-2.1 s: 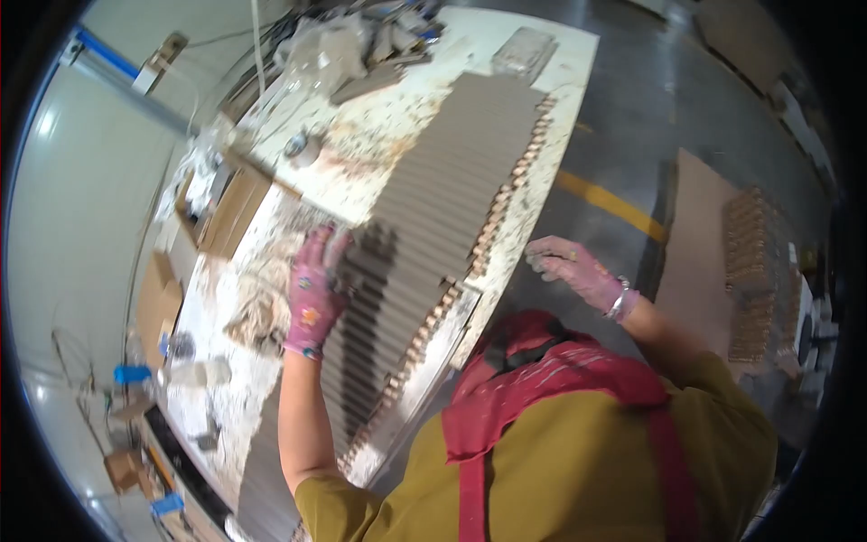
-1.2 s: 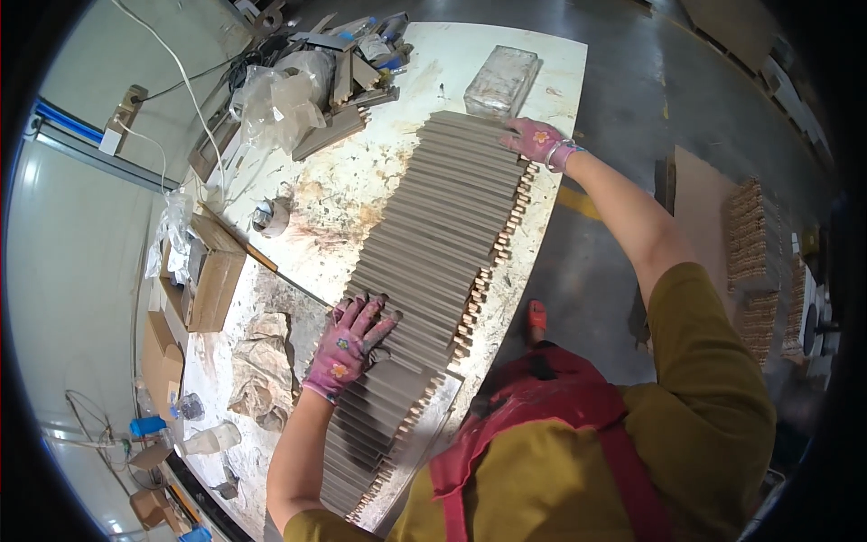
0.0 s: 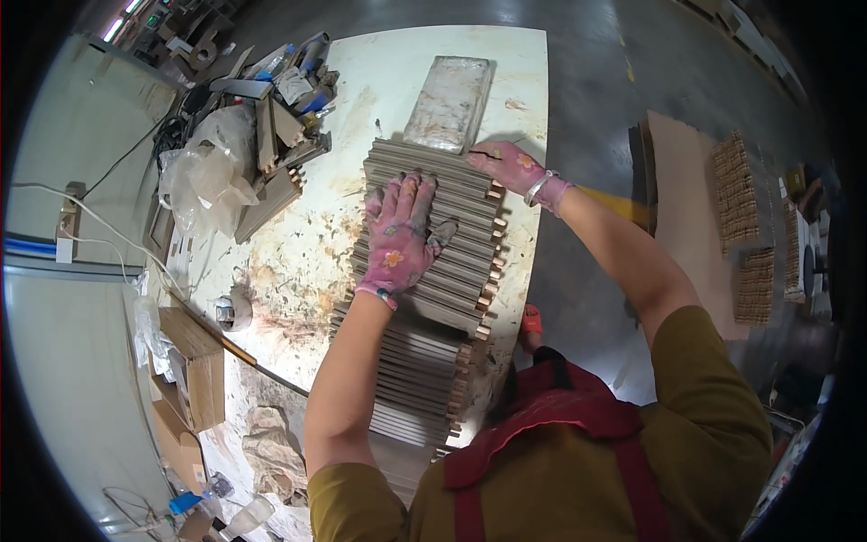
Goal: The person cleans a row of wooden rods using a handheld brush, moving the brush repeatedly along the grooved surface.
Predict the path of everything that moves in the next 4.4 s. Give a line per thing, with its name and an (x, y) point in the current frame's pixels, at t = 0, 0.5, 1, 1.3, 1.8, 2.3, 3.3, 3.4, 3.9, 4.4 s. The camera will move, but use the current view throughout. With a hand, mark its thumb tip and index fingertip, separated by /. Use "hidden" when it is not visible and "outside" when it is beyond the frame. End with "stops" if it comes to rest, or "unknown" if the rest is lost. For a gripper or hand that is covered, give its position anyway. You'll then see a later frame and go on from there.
row of grey-brown wooden strips: (423, 305) (412, 334) (406, 369) (385, 406) (391, 410) (384, 419) (374, 448) (374, 447) stops
left hand: (449, 227)/(429, 181) (380, 226)/(348, 181) (382, 301)/(352, 267) (312, 358)/(291, 324) (352, 342)/(336, 327) (293, 440)/(258, 421) (338, 436)/(299, 422) (338, 410)/(303, 396) (342, 391)/(316, 378) (334, 401)/(328, 402)
right hand: (467, 159)/(467, 159) (482, 184)/(476, 149) (461, 393)/(430, 357) (463, 442)/(424, 416) (451, 430)/(413, 414) (454, 426)/(416, 407) (463, 427)/(413, 413) (464, 425)/(413, 411) (460, 423)/(413, 407) (436, 429)/(411, 425)

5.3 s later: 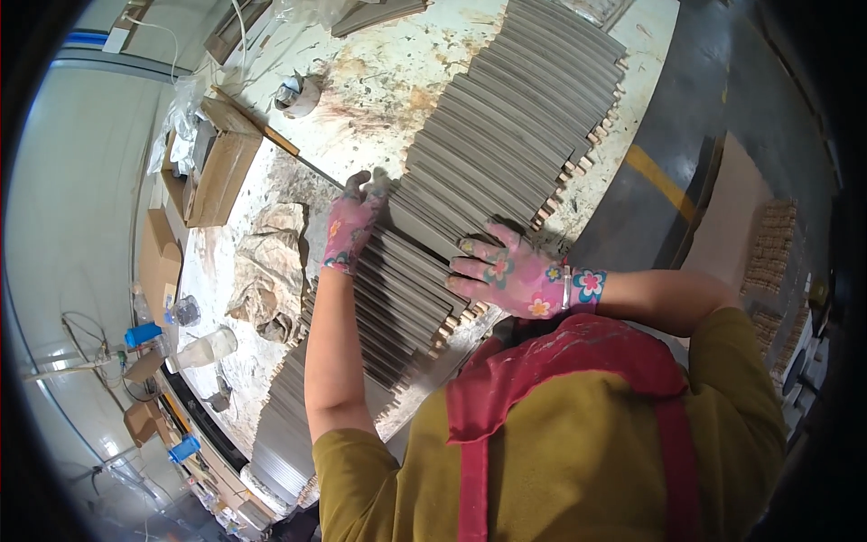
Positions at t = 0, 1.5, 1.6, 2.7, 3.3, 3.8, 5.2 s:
row of grey-brown wooden strips: (406, 264) (409, 280) (408, 283) (372, 318) (356, 343) (337, 348) (335, 366)
left hand: (380, 189)/(365, 179) (375, 203)/(381, 171) (377, 204)/(380, 171) (298, 402)/(275, 406) (311, 368)/(282, 370) (387, 388)/(349, 359) (293, 352)/(266, 327)
right hand: (481, 291)/(455, 281) (489, 306)/(459, 282) (485, 313)/(453, 288) (455, 318)/(420, 283) (429, 342)/(389, 309) (409, 397)/(375, 361) (385, 409)/(353, 384)

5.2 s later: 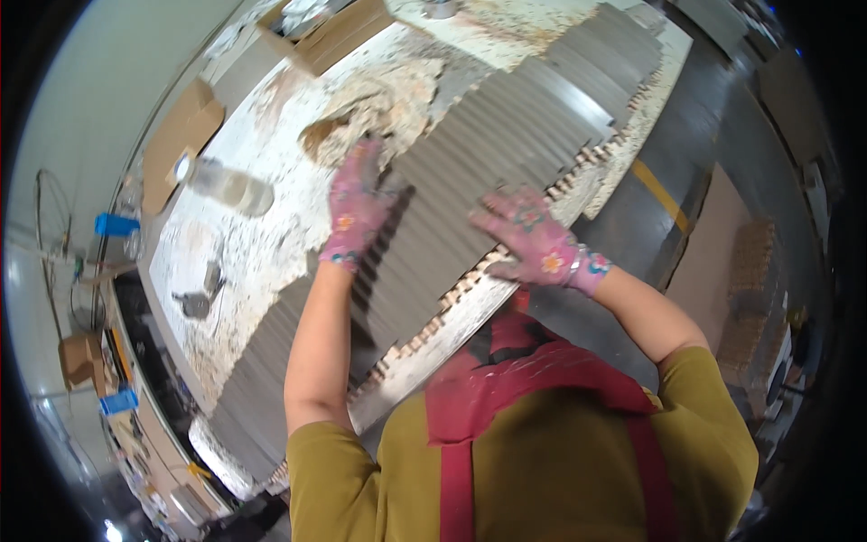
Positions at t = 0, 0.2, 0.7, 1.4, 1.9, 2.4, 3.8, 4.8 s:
row of grey-brown wooden strips: (454, 196) (444, 212) (410, 246) (388, 271) (367, 292) (336, 322) (336, 325) (353, 299)
left hand: (385, 189)/(366, 148) (235, 324)/(204, 306) (267, 407)/(239, 411) (267, 437)/(237, 439) (279, 435)/(248, 422) (232, 385)/(222, 369) (262, 357)/(250, 330) (291, 288)/(281, 253)
right hand: (500, 267)/(481, 212) (517, 220)/(512, 169) (514, 196)/(504, 159) (521, 206)/(520, 167) (421, 314)/(402, 277) (317, 442)/(282, 436) (317, 438)/(282, 417) (334, 426)/(305, 385)

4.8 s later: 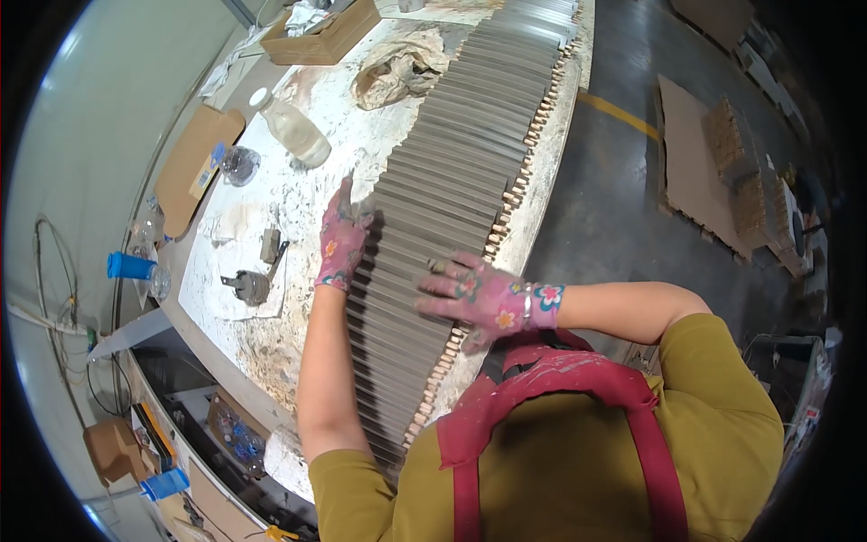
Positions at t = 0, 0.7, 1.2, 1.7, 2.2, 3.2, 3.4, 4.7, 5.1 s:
row of grey-brown wooden strips: (454, 176) (470, 147) (477, 150) (475, 142) (475, 150) (438, 212) (440, 217) (416, 234) (416, 248)
grey rectangular sponge block: (270, 245) (270, 245) (270, 245) (270, 245) (270, 245) (270, 245) (270, 245) (275, 236) (276, 188)
left hand: (377, 208)/(356, 183) (409, 162)/(380, 138) (430, 144)/(412, 124) (445, 116)/(420, 102) (426, 110)/(412, 81) (399, 439)/(347, 434) (413, 445)/(362, 437) (413, 445)/(366, 441) (323, 434)/(302, 417)
right hand: (468, 341)/(424, 294) (478, 284)/(461, 236) (508, 233)/(512, 186) (514, 205)/(536, 167) (517, 161)/(539, 134) (431, 258)/(393, 232) (433, 257)/(394, 235) (291, 217)/(273, 215) (284, 180)/(283, 183)

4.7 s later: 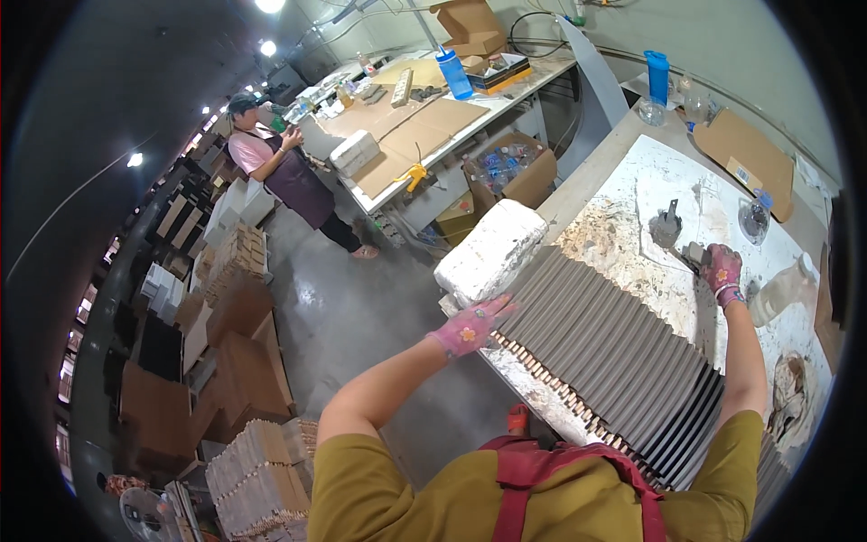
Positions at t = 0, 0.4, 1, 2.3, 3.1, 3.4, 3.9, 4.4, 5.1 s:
grey rectangular sponge block: (696, 253) (735, 261) (710, 259) (681, 226) (674, 231) (674, 228) (674, 229) (680, 207) (678, 209)
small flat putty scraper: (672, 209) (672, 209) (672, 211) (666, 204) (655, 231) (657, 229) (653, 229) (663, 223) (665, 204)
left hand: (498, 343)/(514, 304) (548, 279)/(564, 262) (674, 210)/(671, 203) (652, 191)/(655, 192) (644, 222)/(652, 223) (646, 224)/(652, 226) (641, 224)/(643, 218) (659, 215)/(663, 210) (665, 196)/(665, 193)
right hand: (708, 271)/(712, 251) (739, 269)/(736, 265) (719, 272)/(707, 274) (692, 231)/(681, 237) (688, 238)/(676, 238) (688, 237)/(678, 237) (687, 239)/(677, 239) (677, 218)/(688, 211) (681, 220)/(685, 216)

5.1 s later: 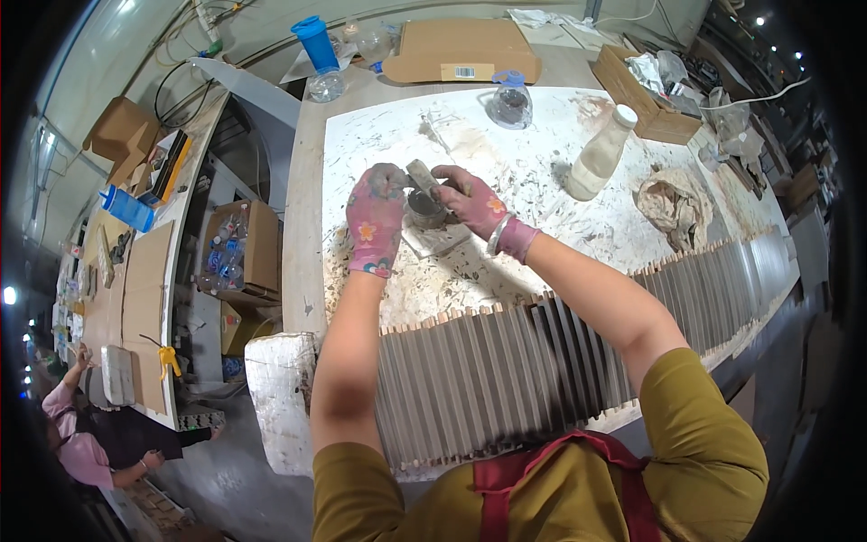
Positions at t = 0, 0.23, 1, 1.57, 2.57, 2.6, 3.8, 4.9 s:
grey rectangular sponge block: (424, 180) (430, 156) (468, 189) (469, 207) (423, 173) (423, 169) (334, 343) (411, 401)
left hand: (399, 180)/(397, 176) (419, 195)/(420, 184) (401, 196)/(394, 177) (390, 258)/(388, 245) (409, 199)/(408, 189) (413, 201)/(412, 191) (379, 463)/(356, 448) (378, 461)/(354, 452)
right hand: (437, 187)/(435, 174) (439, 160)/(434, 158) (492, 187)/(467, 199) (490, 213)/(467, 211) (431, 191)/(433, 172) (428, 184)/(431, 167) (360, 339)/(334, 332) (417, 379)/(385, 386)

